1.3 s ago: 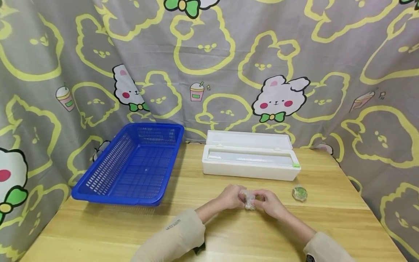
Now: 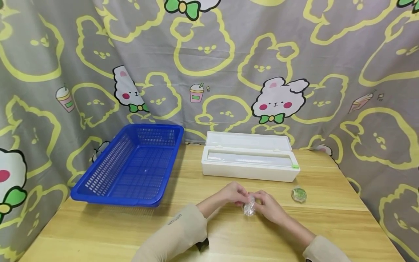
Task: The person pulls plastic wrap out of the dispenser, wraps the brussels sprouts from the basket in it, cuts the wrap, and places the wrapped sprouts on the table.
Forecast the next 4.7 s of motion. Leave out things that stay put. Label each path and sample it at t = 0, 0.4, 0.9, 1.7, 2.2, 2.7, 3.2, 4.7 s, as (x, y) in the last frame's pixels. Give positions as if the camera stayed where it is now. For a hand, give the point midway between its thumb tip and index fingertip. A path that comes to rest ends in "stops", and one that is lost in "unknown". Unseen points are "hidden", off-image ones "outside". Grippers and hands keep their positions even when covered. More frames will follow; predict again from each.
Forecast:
left hand: (250, 203) (250, 206) (249, 206) (250, 207) (245, 208) (248, 210) stops
right hand: (250, 201) (251, 201) (253, 204) (252, 204) (250, 207) (251, 208) (250, 199) (249, 211)

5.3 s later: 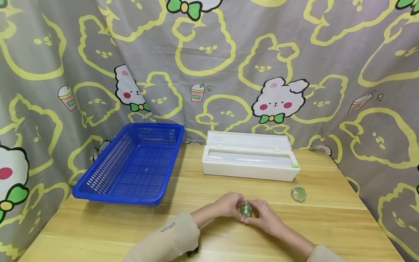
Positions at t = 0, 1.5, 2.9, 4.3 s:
plastic-wrapped brussels sprout: (245, 210) (245, 212) (241, 211) (303, 215)
left hand: (245, 215) (237, 212) (239, 215) (209, 198)
right hand: (245, 213) (243, 215) (240, 213) (301, 217)

